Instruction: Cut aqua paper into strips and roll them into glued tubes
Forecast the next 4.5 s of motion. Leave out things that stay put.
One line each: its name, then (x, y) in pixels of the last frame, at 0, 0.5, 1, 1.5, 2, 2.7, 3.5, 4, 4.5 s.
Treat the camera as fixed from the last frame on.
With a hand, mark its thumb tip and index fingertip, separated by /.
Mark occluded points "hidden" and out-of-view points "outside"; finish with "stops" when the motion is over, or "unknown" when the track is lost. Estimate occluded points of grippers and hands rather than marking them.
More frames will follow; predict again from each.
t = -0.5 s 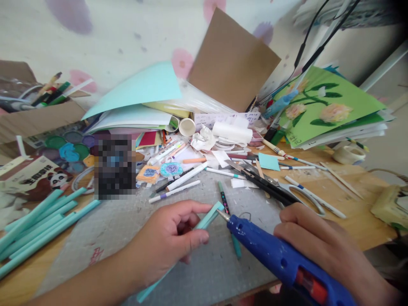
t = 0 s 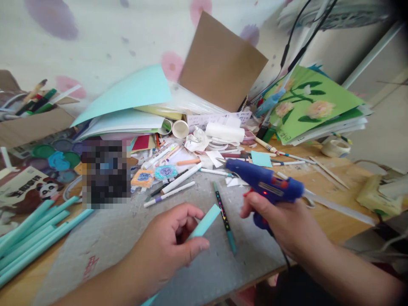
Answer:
aqua paper tube: (185, 251) (177, 256) (175, 249) (179, 251) (169, 250) (185, 232) (185, 236) (184, 229) (183, 240)
blue hot glue gun: (261, 232) (241, 203) (252, 259) (261, 240) (298, 209) (248, 260) hidden hidden (252, 281)
left hand: (211, 241)/(205, 230) (207, 225)/(206, 224) (203, 221)/(199, 230) (202, 230)/(205, 226) (188, 204)/(198, 224) (174, 183)/(180, 199) (173, 186)/(177, 199) (173, 183)/(176, 198) (176, 188)/(180, 205)

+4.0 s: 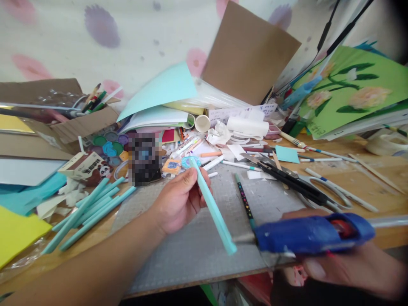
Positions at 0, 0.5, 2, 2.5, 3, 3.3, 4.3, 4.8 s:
aqua paper tube: (214, 207) (213, 214) hidden (202, 210) (218, 251) outside outside outside
blue hot glue gun: hidden (288, 232) (372, 170) (375, 176) (370, 178) stops

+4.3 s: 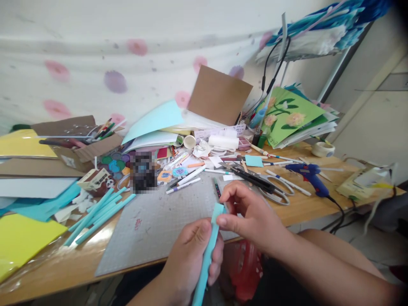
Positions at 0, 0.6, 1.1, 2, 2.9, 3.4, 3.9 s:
aqua paper tube: (208, 255) (205, 258) (203, 264) (199, 239) (201, 230) (104, 214) (133, 217)
left hand: (213, 220)/(221, 241) (213, 222)/(228, 236) (211, 220)/(221, 233) (193, 201)/(203, 211) (184, 197)/(196, 208) (114, 219)/(113, 214) (128, 223)/(132, 221)
right hand: (215, 214)/(224, 205) (226, 189)/(232, 203) (208, 214)/(223, 223) (203, 233)/(206, 239) (201, 259)/(208, 262) unknown

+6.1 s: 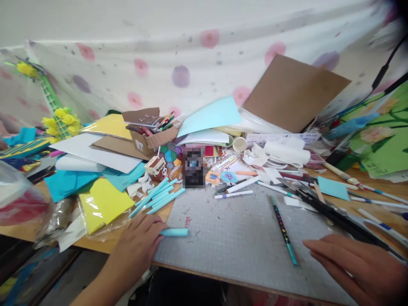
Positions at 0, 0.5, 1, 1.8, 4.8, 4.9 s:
aqua paper tube: (163, 232) (167, 197) hidden hidden hidden hidden
aqua paper sheet: (212, 115) (212, 115) (212, 115) (204, 114) (260, 253) (259, 254)
left hand: (164, 235)/(170, 230) (170, 197)/(171, 191) (305, 248)/(296, 228) (244, 198)/(250, 199) unknown

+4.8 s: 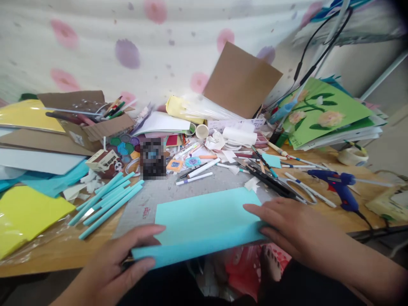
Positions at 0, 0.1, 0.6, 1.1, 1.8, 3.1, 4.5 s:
aqua paper sheet: (204, 223) (203, 223) (199, 209) (203, 213) (202, 211) (209, 210) (212, 213)
right hand: (264, 226)/(246, 214) (259, 218)/(240, 205) (231, 231)/(218, 206) (232, 234)/(217, 206) (230, 234)/(216, 204) (222, 236)/(213, 216) (262, 251)/(250, 216)

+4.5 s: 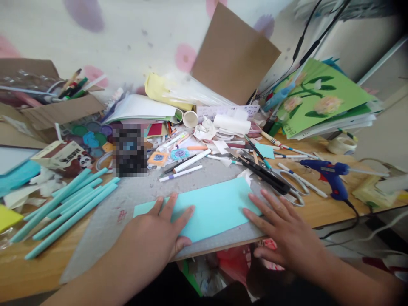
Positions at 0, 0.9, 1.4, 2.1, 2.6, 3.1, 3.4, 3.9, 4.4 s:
aqua paper sheet: (201, 212) (207, 217) (192, 222) stops
black utility knife: (268, 176) (268, 176) (268, 176) (260, 168) (292, 205) (305, 248) (298, 246) (294, 254) (253, 265)
left hand: (173, 234)/(189, 212) (183, 223)/(183, 209) (180, 236)/(190, 209) (195, 236)/(208, 194) (213, 234)/(227, 188) (218, 239)/(236, 203) (219, 244)/(239, 213) (225, 229)/(239, 214) unknown
right hand: (253, 247)/(242, 212) outside/(159, 247) outside/(162, 300) (266, 176)/(265, 168) (306, 215)/(293, 201) (322, 259)/(301, 236) (314, 260)/(301, 244) (309, 269)/(296, 250) (269, 283)/(267, 269)

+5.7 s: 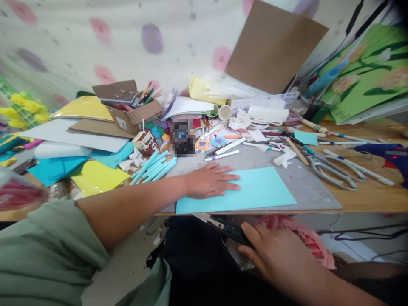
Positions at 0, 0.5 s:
black utility knife: (231, 231) (198, 239)
right hand: (245, 245)/(245, 237) (218, 255)/(220, 243)

